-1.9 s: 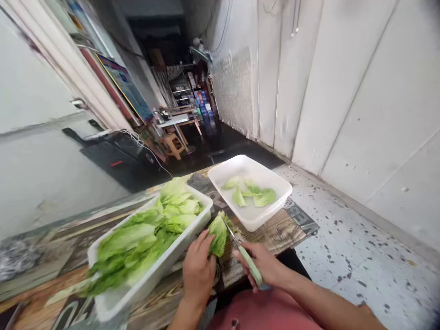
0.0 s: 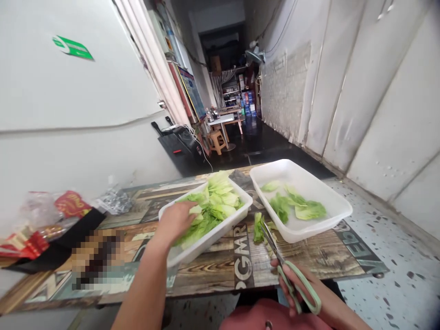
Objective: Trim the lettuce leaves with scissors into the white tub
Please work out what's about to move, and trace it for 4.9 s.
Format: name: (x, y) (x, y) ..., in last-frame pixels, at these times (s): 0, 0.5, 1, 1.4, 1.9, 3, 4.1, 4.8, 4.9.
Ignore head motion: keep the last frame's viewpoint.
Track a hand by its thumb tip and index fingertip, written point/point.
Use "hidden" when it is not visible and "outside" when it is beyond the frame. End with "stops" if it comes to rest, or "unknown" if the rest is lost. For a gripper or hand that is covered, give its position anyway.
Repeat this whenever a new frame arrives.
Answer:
green-handled scissors: (282, 262) (279, 263) (278, 268) (274, 265) (282, 267) (282, 263) (278, 268) (287, 270) (287, 272)
pale green lettuce leaf: hidden (193, 209) (189, 208) (216, 210) (249, 237) (251, 235) (287, 199) stops
dark ruffled lettuce leaf: hidden hidden hidden hidden hidden hidden (191, 194) (255, 252) (253, 250)
left hand: (194, 216)/(199, 207) (185, 217)/(191, 202) (184, 211)/(179, 210) (216, 212)/(211, 205) (255, 239)/(249, 230) (260, 235)/(255, 228) (187, 195)/(186, 193) (256, 244)/(254, 231) (255, 243)/(254, 230)
right hand: (281, 263)/(272, 267) (279, 265)/(270, 267) (276, 270)/(268, 271) (274, 271)/(263, 267) (279, 271)/(269, 270) (283, 264)/(280, 279) (278, 268)/(272, 274) (284, 272)/(274, 274) (285, 274)/(275, 274)

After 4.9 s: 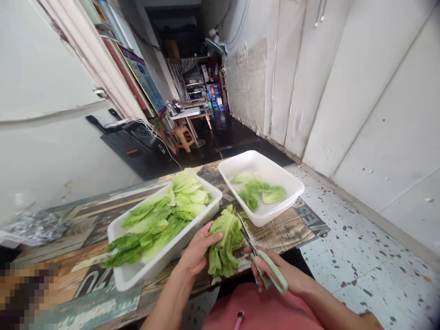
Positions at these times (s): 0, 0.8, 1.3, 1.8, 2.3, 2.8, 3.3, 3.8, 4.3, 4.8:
green-handled scissors: (256, 253) (256, 253) (260, 252) (255, 251) (253, 254) (254, 257) (256, 246) (251, 254) (248, 250) (248, 247)
dark ruffled lettuce leaf: (225, 242) (220, 232) (230, 224) (224, 230) stops
long floppy lettuce leaf: hidden hidden (138, 243) (127, 243) (165, 222) (197, 229) (224, 235) (219, 226) (219, 224) (215, 224)
left hand: (225, 234)/(225, 223) (221, 220)/(221, 214) (229, 242)/(234, 231) (166, 229)/(164, 217) (156, 206)/(159, 203) unknown
right hand: (253, 256)/(246, 258) (255, 254)/(249, 259) (257, 256)/(250, 255) (252, 256)/(246, 255) (252, 258)/(244, 257) (250, 264)/(243, 263) (252, 248)/(248, 253) (248, 257)/(242, 254) (244, 255)/(241, 259) (248, 247)/(242, 257)

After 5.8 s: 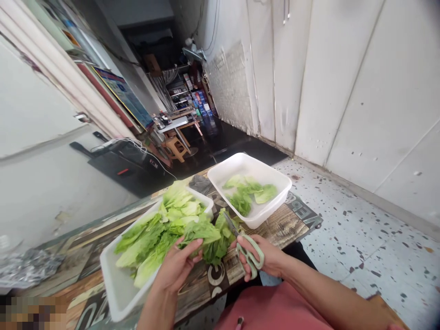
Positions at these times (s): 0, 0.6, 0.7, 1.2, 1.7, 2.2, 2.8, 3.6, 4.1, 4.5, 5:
green-handled scissors: (239, 237) (242, 245) (242, 245) (240, 246) (240, 248) (240, 249) (245, 256) (242, 250) (240, 250) (242, 250) (243, 258)
long floppy lettuce leaf: (201, 232) (248, 199) stops
small pale lettuce leaf: hidden hidden hidden hidden (169, 199) (165, 197) (221, 230) (231, 184) (226, 184) (226, 184) hidden
small light green lettuce leaf: hidden hidden hidden hidden hidden hidden hidden hidden (145, 216) (145, 205) (204, 240)
left hand: (203, 240)/(192, 229) (203, 217)/(204, 202) (169, 226)/(170, 216) (133, 258)/(132, 251) (159, 209)/(168, 208) (154, 205)/(157, 201) (220, 229)/(218, 232) (225, 189)/(215, 174) (138, 224)/(142, 215) (136, 210)/(141, 210) (212, 230)/(213, 236)
right hand: (237, 234)/(233, 248) (244, 243)/(235, 258) (244, 244)/(235, 257) (242, 247)/(235, 258) (242, 251)/(235, 262) (242, 252)/(234, 260) (237, 264)/(239, 267) (242, 251)/(238, 259) (240, 252)/(235, 258) (242, 253)/(237, 259) (239, 267)/(233, 260)

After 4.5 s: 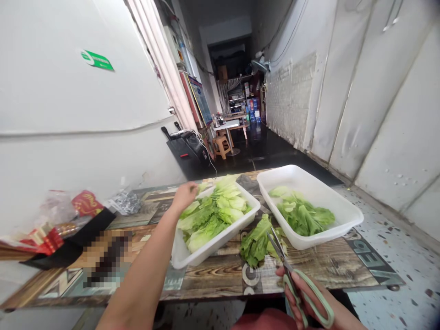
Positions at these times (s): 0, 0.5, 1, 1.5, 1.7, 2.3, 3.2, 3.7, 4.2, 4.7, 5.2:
green-handled scissors: (288, 267) (293, 276) (295, 274) (292, 266) (291, 267) (285, 270) (297, 273) (292, 265) (288, 263) (286, 272) (293, 272)
small light green lettuce leaf: (204, 187) (254, 238) (265, 237) (274, 205) (284, 196) (284, 196) hidden hidden hidden hidden hidden
small lettuce piece: hidden hidden hidden hidden hidden (208, 199) (268, 237) hidden hidden hidden hidden
narrow pale lettuce leaf: hidden hidden hidden hidden hidden hidden (198, 211) (196, 208) (195, 206) (237, 234) (261, 249)
left hand: (199, 189)/(201, 190) (267, 232)/(262, 238) (277, 238)/(268, 244) (281, 198)/(278, 195) unknown
right hand: (290, 270)/(278, 273) (292, 284)/(277, 272) (289, 278)/(284, 283) (297, 267)/(283, 273) (294, 270)/(282, 274) (289, 273)/(277, 275) (298, 277)/(281, 278) (298, 264)/(282, 267) (291, 267)/(278, 268) (288, 278)/(274, 274) (290, 273)/(287, 284)

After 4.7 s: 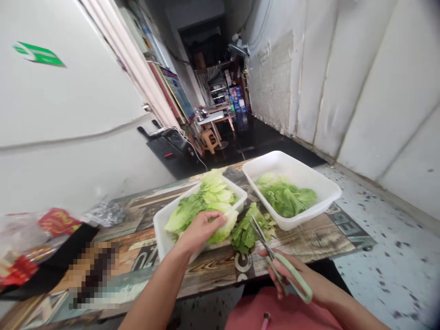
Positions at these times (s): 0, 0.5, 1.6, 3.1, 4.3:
green-handled scissors: (272, 255) (278, 253) (271, 252) (285, 260) (284, 247)
narrow pale lettuce leaf: (222, 227) (248, 237) (272, 188) hidden hidden
broad fan-shaped lettuce leaf: hidden (187, 215) (186, 212) (246, 247) (246, 231)
left hand: (227, 216)/(224, 225) (258, 230)/(251, 236) (172, 225)/(175, 220) (252, 223)/(248, 226) (251, 205)/(248, 208)
right hand: (273, 260)/(262, 258) (274, 255)/(274, 265) (273, 253)/(266, 258) (282, 267)/(272, 265) (286, 247)/(276, 254)

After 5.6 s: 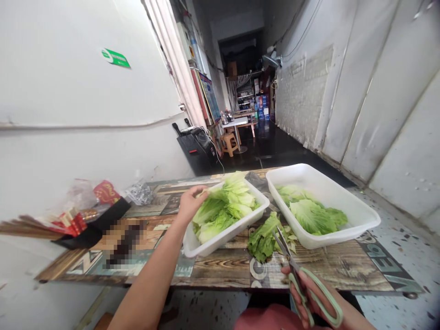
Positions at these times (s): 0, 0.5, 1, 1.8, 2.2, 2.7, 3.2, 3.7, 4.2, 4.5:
green-handled scissors: (292, 265) (297, 266) (301, 267) (307, 267) (311, 270) (309, 264) (306, 266) (300, 268) (299, 268) (303, 269)
large ruffled lettuce leaf: (214, 204) (217, 191) (262, 260) (264, 261) (262, 259) (269, 234) (320, 210) stops
left hand: (208, 193)/(207, 189) (215, 182)/(210, 181) (273, 240)/(270, 241) (287, 250)/(282, 244) (286, 251)/(280, 246) (289, 215)/(284, 214) (242, 190)/(241, 185) (241, 216)/(244, 207) (233, 193)/(231, 189) (247, 197)/(242, 202)

